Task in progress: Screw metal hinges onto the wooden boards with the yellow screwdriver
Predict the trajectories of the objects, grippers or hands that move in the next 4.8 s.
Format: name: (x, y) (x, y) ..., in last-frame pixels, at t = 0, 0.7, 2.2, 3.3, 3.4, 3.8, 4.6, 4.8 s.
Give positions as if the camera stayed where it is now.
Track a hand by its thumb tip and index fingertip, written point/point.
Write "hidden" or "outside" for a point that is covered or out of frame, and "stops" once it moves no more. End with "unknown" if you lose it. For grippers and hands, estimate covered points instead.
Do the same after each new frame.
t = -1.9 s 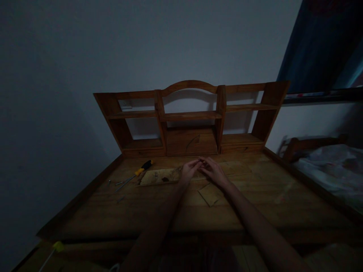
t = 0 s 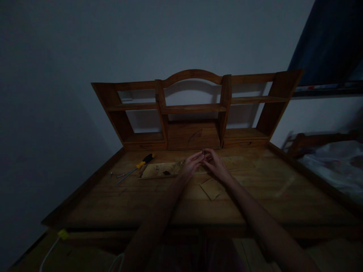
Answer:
right hand: (203, 161)/(203, 152) (204, 161)/(202, 152) (203, 162)/(204, 153) (205, 158)/(203, 156) (206, 157)/(204, 157) (207, 157)/(205, 158) stops

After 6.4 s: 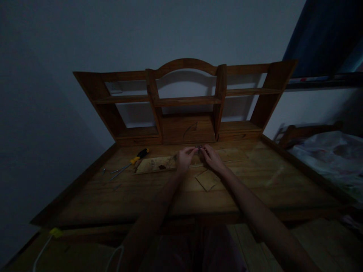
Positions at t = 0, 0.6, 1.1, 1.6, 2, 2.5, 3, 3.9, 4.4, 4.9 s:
right hand: (202, 150)/(201, 153) (202, 150)/(201, 153) (202, 150)/(201, 151) (203, 152)/(200, 143) (204, 151)/(201, 141) (203, 151)/(201, 149) (202, 152)/(201, 151) (204, 147)/(203, 150) (202, 148)/(202, 151) (201, 151)/(201, 148)

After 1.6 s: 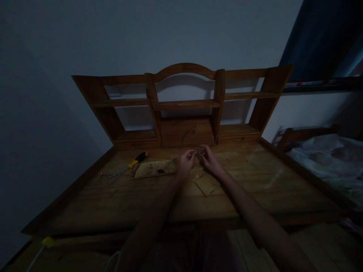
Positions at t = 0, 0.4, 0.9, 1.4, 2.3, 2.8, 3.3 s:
right hand: (202, 156)/(199, 146) (203, 154)/(200, 145) (202, 155)/(200, 152) (201, 155)/(200, 155) (203, 150)/(202, 154) (201, 151)/(201, 154) (200, 154)/(200, 151)

